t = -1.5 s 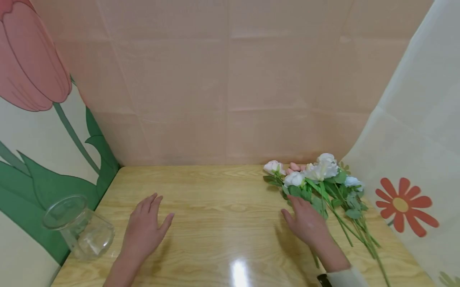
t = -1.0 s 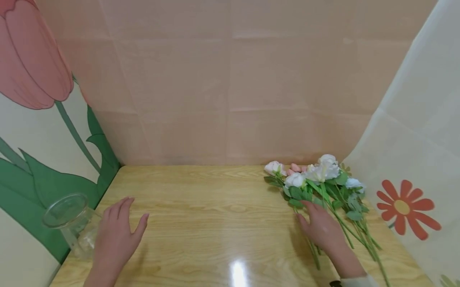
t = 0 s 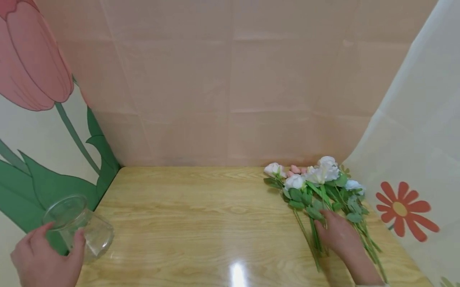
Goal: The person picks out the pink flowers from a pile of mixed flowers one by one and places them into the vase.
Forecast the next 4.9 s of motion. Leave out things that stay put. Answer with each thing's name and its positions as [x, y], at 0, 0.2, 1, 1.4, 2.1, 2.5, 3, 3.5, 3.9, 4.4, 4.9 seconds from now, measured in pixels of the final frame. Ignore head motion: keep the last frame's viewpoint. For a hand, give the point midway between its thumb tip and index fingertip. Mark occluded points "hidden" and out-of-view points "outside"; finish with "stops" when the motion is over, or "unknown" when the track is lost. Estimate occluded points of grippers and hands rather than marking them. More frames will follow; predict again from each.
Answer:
clear glass vase: [80, 229] [80, 229] [81, 227] [80, 227] [89, 225] [101, 222] [111, 221] [119, 219] [126, 219] [134, 218] [140, 217]
white iris with thin bare stem: [322, 185] [322, 185] [323, 186] [323, 186] [325, 185] [326, 179] [287, 179] [263, 183] [257, 187] [252, 192] [253, 195]
left hand: [73, 228] [60, 235] [78, 220] [86, 215] [99, 211] [111, 208] [125, 205] [132, 205] [139, 204] [147, 204] [155, 204]
right hand: [329, 216] [332, 218] [336, 227] [337, 232] [341, 226] [340, 216] [309, 214] [288, 214] [281, 216] [273, 220] [291, 219]

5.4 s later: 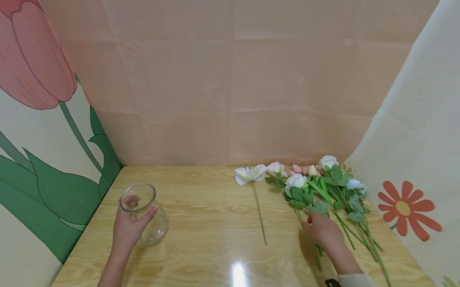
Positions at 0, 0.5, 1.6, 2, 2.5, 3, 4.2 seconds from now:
clear glass vase: [144, 214] [145, 214] [145, 214] [145, 214] [146, 213] [149, 214] [158, 214]
pale pink peony stem: [289, 195] [289, 195] [289, 194] [289, 188] [268, 188] [255, 192] [242, 196]
left hand: [159, 202] [160, 202] [160, 202] [160, 202] [160, 202] [163, 203] [173, 203]
right hand: [317, 224] [321, 229] [319, 230] [312, 223] [290, 220] [278, 223] [275, 222]

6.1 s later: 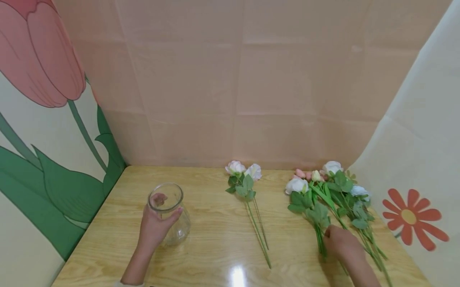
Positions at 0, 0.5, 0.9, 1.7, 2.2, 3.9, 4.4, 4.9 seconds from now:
clear glass vase: [170, 214] [171, 214] [174, 214] [179, 214] stops
white peony with leafy stem: [312, 210] [294, 201] [277, 204] [270, 207] stops
pink tulip with green leaves: hidden [309, 200] [309, 200] [309, 200] [309, 200] hidden [308, 199] [306, 190]
left hand: [185, 203] [186, 202] [189, 202] [194, 202] [197, 203] stops
right hand: [337, 239] [317, 229] [297, 229] [299, 225] [320, 218] unknown

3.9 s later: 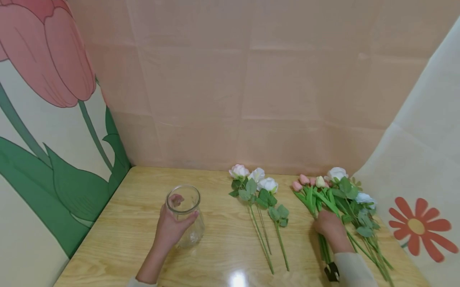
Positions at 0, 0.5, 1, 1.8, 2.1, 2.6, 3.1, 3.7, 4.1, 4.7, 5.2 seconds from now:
clear glass vase: [185, 216] [185, 216] [185, 216] [191, 217] [192, 217] [194, 218] stops
pink tulip with green leaves: hidden [312, 205] [310, 196] [311, 186] [309, 181] [307, 176] [303, 172] [294, 166] [283, 160] [269, 152] [254, 146]
left hand: [202, 204] [202, 205] [201, 205] [208, 207] [209, 207] [211, 208] [211, 207] [211, 207] [212, 208] stops

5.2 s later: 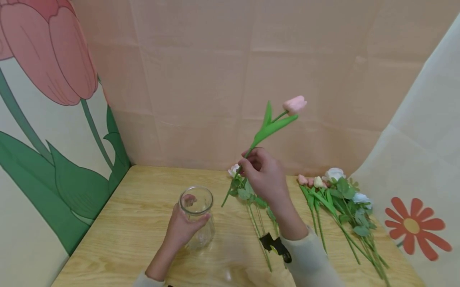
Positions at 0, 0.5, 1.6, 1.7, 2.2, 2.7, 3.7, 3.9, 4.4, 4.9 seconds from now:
pink tulip with green leaves: [254, 144] [242, 143] [225, 156] [223, 159] [215, 168] [206, 177] [193, 184] [192, 185] [191, 187] [189, 191]
right hand: [253, 160] [240, 159] [227, 175] [227, 177] [221, 186] [215, 194] [207, 203] stops

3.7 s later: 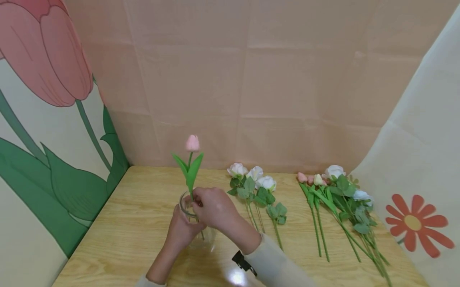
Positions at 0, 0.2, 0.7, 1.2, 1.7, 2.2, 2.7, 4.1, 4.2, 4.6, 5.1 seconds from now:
right hand: [205, 204] [205, 204] [204, 206] [202, 205] [207, 195] [218, 191] [233, 192] [273, 198] [276, 199] [289, 202] [306, 208]

